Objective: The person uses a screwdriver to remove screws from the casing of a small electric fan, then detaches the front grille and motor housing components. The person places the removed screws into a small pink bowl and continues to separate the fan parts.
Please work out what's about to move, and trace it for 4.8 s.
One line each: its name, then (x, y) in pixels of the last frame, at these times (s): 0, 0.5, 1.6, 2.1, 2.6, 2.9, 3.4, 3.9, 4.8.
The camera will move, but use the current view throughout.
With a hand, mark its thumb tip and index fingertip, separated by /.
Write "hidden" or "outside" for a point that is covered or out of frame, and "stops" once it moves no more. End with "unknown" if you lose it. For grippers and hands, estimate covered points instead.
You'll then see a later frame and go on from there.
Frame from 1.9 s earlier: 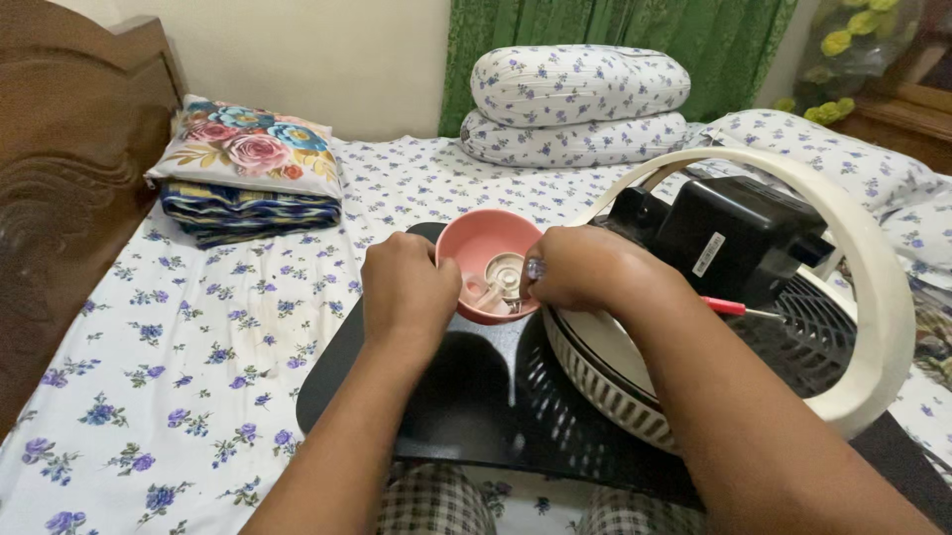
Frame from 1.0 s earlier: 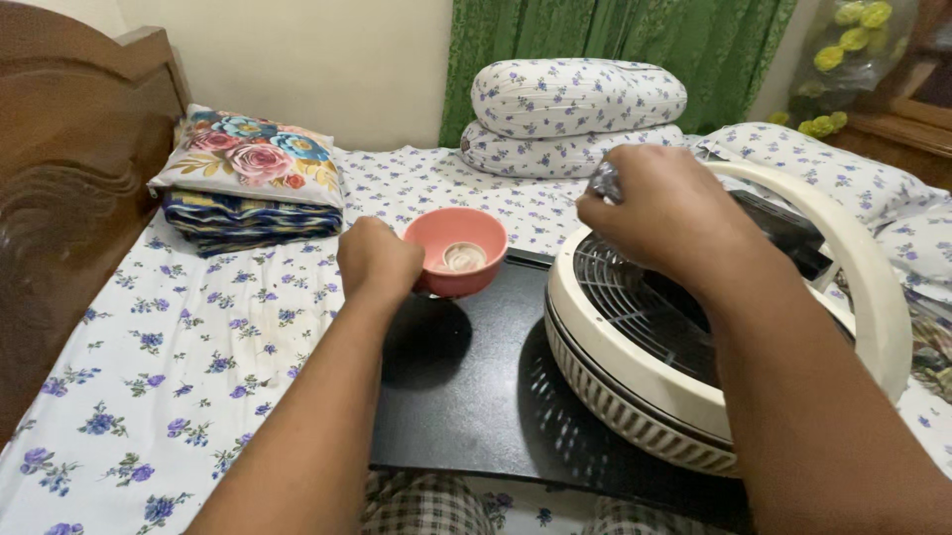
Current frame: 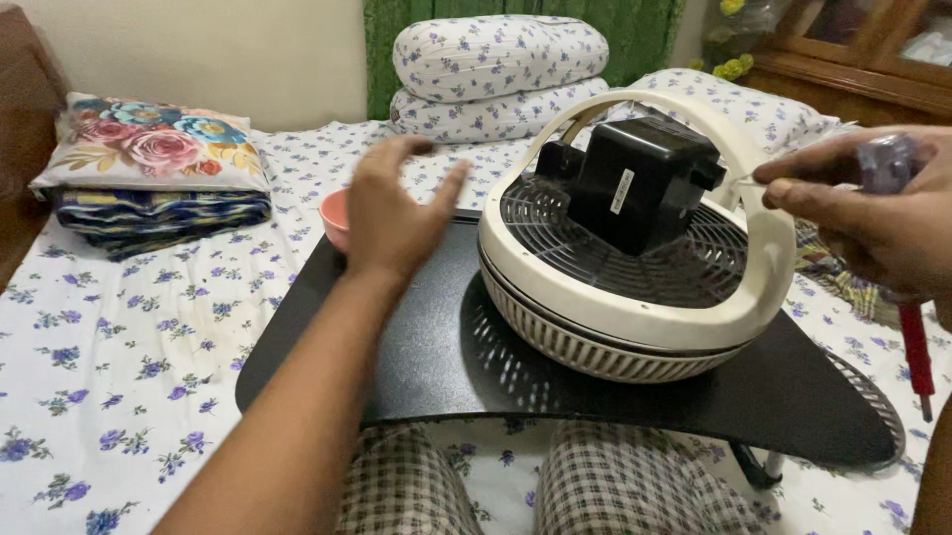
cream and black electric fan: (632, 245) (647, 255) (641, 262) (614, 258) (605, 260) (624, 271) (637, 269) (652, 262) (628, 242)
red screwdriver with clear handle: (907, 297) (837, 376) (746, 285) (710, 284) (677, 263) (674, 258) (659, 262) (665, 265) (655, 262)
small metal screw: (744, 180) (693, 287) hidden hidden hidden hidden hidden hidden hidden
left hand: (462, 167)/(433, 152) (612, 334)/(602, 291) (626, 349)/(610, 300) (607, 343)/(593, 301) (599, 345)/(585, 302) (610, 354)/(597, 306) (605, 335)/(595, 296) (597, 317)/(587, 273) (518, 205)/(500, 214)
right hand: (790, 193)/(774, 188) (706, 278)/(708, 256) (667, 318)/(675, 291) (652, 322)/(663, 301) (649, 328)/(659, 317) (652, 331)/(669, 323) (646, 321)/(656, 316) (647, 304)/(643, 296) (652, 287)/(631, 271)

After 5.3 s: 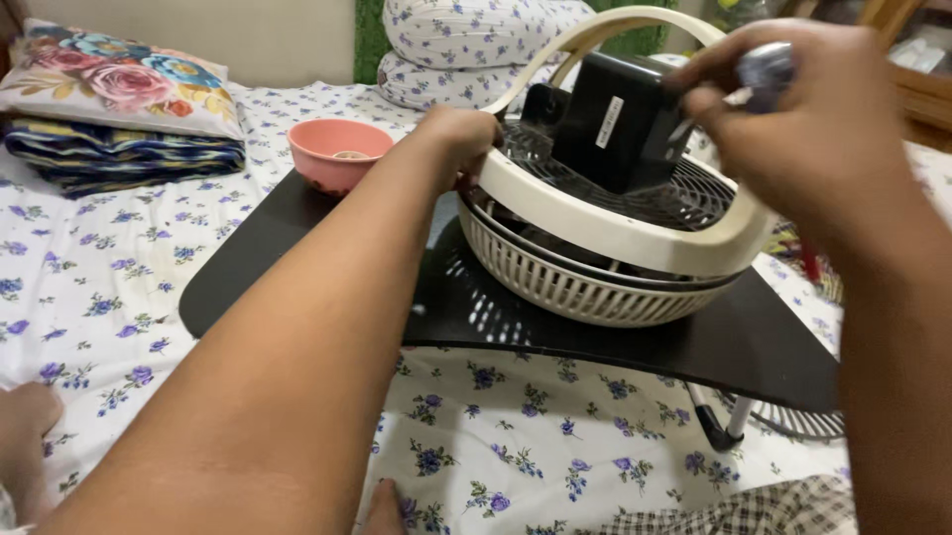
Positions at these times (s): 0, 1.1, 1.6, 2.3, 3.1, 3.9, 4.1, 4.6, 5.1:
cream and black electric fan: (616, 186) (619, 189) (622, 191) (627, 175) (650, 141) (668, 151) (668, 149) (684, 142) (680, 142)
red screwdriver with clear handle: (791, 178) (742, 384) (756, 383) (776, 171) (867, 194) (760, 149) (890, 113) (767, 25) outside
left hand: (499, 138)/(495, 151) (487, 123)/(494, 146) (502, 133)/(490, 156) (438, 147)/(447, 160) (518, 152)/(512, 135) (543, 99)/(557, 116) (547, 98)/(561, 108) (562, 81)/(562, 102) (569, 74)/(555, 113)
right hand: (691, 98)/(680, 83) (766, 228)/(747, 280) (700, 259)/(804, 233) (660, 217)/(707, 184) (732, 130)/(774, 104) (680, 161)/(694, 121) (674, 162)/(713, 85) (699, 107)/(730, 49) (696, 117)/(710, 73)

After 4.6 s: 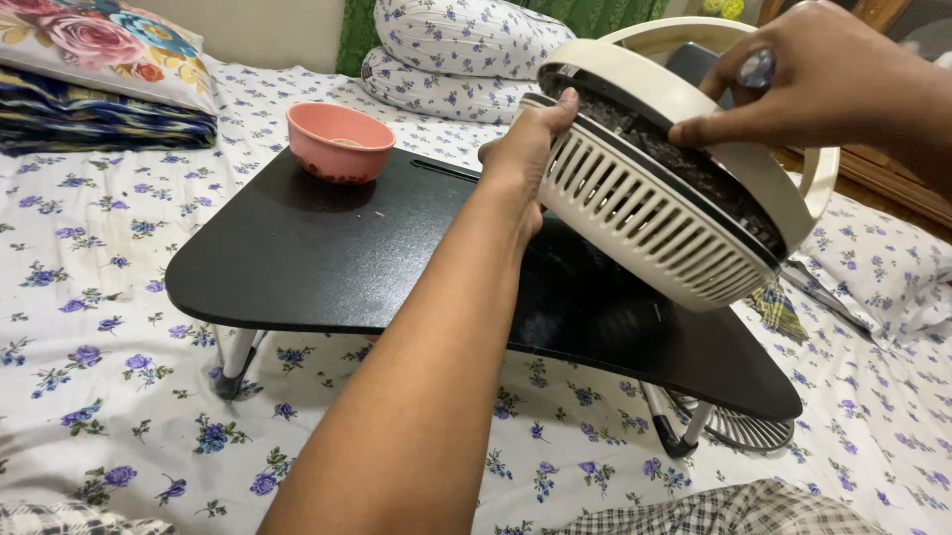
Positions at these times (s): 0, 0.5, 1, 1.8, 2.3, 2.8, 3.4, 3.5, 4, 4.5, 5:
cream and black electric fan: (677, 166) (675, 165) (668, 163) (663, 161) (660, 166) (662, 163) (660, 162) (658, 162) (651, 161) stops
red screwdriver with clear handle: (756, 71) (937, 23) (890, 56) (871, 80) (705, 120) (830, 162) (807, 161) (808, 162) (828, 119) (912, 211) (789, 146)
left hand: (574, 98)/(567, 119) (582, 92)/(560, 128) (585, 88)/(513, 148) (574, 90)/(519, 155) (561, 103)/(542, 143) (561, 106)/(550, 123) (563, 101)/(551, 133) (564, 101)/(552, 130) (549, 102)/(547, 129) (540, 97)/(539, 125) (534, 96)/(536, 120)
right hand: (693, 136)/(720, 89) (694, 143)/(707, 106) (675, 132)/(686, 109) (670, 140)/(676, 123) (649, 134)/(661, 115) (673, 136)/(689, 121) (687, 113)/(692, 124) (682, 109)/(686, 125) (760, 205)/(743, 156) (772, 219)/(763, 174) (754, 202)/(755, 135)

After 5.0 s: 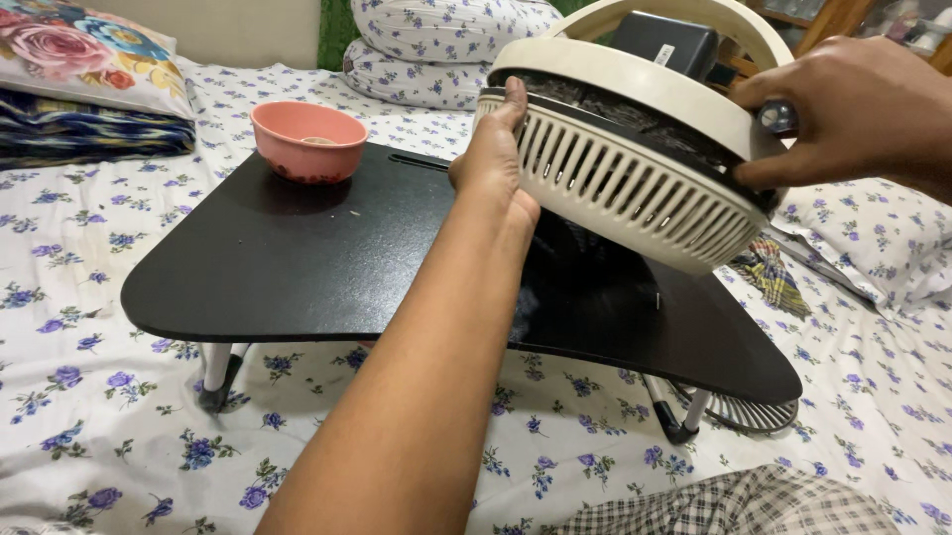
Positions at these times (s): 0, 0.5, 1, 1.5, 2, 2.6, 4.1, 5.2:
red screwdriver with clear handle: (778, 119) (797, 65) (787, 48) (770, 47) (755, 52) (755, 48) (746, 64) (849, 93)
left hand: (510, 81)/(516, 106) (531, 98)/(535, 128) (513, 85)/(527, 101) (482, 88)/(498, 89) (491, 95)/(505, 80) (500, 90)/(512, 85) (486, 100)/(497, 88) (486, 99)/(498, 88)
right hand: (744, 178)/(743, 109) (755, 128)/(754, 67) (752, 138)/(745, 105) (745, 129)/(738, 97) (729, 126)/(725, 81) (722, 122)/(727, 70) (715, 134)/(715, 83) (714, 128)/(712, 90)

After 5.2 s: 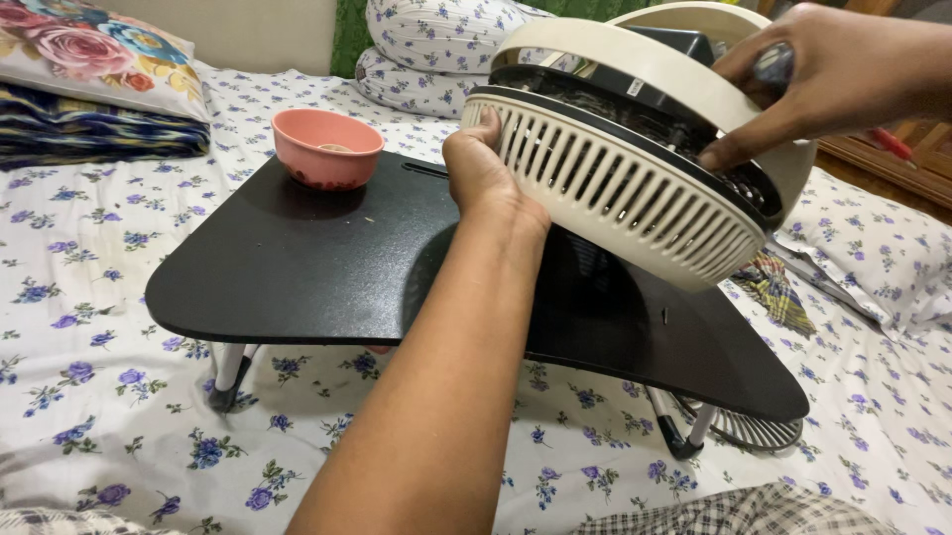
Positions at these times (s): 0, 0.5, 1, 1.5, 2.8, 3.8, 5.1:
cream and black electric fan: (640, 146) (671, 166) (688, 162) (693, 159) (694, 162) (676, 167) (613, 207)
red screwdriver with clear handle: (855, 123) (839, 112) (887, 107) (880, 116) (845, 123) (802, 154) (706, 285)
left hand: (498, 117)/(510, 107) (562, 105)/(538, 134) (611, 100)/(555, 127) (623, 78)/(564, 103) (622, 80)/(554, 115) (592, 95)/(548, 129) (521, 156)/(500, 204)
right hand: (722, 152)/(719, 115) (676, 100)/(698, 83) (718, 109)/(748, 66) (734, 85)/(737, 67) (721, 95)/(732, 79) (689, 74)/(691, 95) (637, 324)/(657, 245)

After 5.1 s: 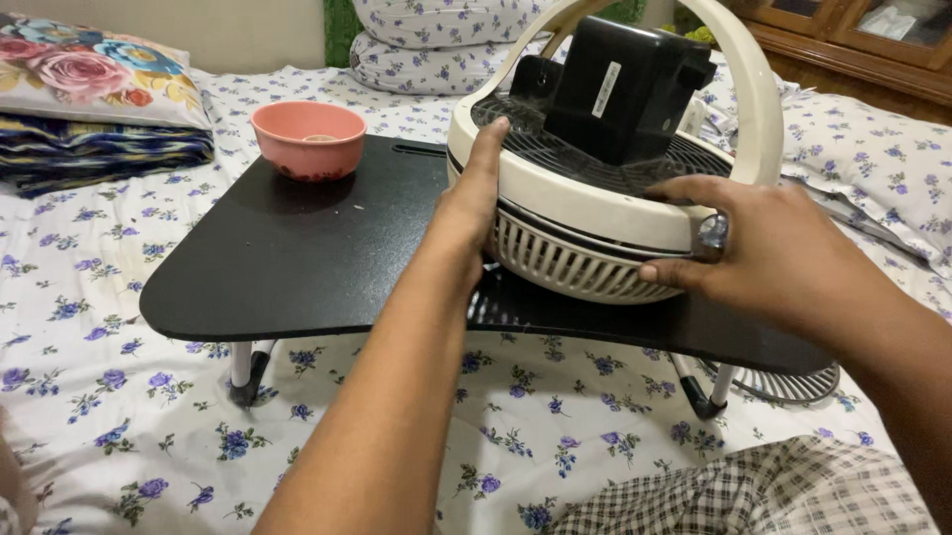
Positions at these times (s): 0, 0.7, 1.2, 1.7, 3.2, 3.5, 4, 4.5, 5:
cream and black electric fan: (610, 160) (617, 168) (616, 171) (621, 167) (588, 190) (561, 201) (548, 198) (544, 192) (535, 211)
red screwdriver with clear handle: (714, 233) (695, 247) (832, 315) (881, 324) (746, 225) (758, 214) (768, 272) (716, 230) (752, 264)
left hand: (505, 118)/(496, 171) (540, 274)/(546, 184) (542, 264)/(549, 184) (552, 235)/(534, 143) (487, 130)/(487, 161) (440, 130)/(383, 175) (429, 146)/(419, 195) (441, 110)/(399, 139) (430, 136)/(396, 145)
right hand: (642, 282)/(660, 197) (645, 286)/(668, 203) (623, 288)/(667, 214) (797, 196)/(827, 185) (703, 200)/(727, 268) (715, 189)/(732, 261) (671, 180)/(706, 236) (670, 201)/(711, 273) (656, 161)/(684, 209)

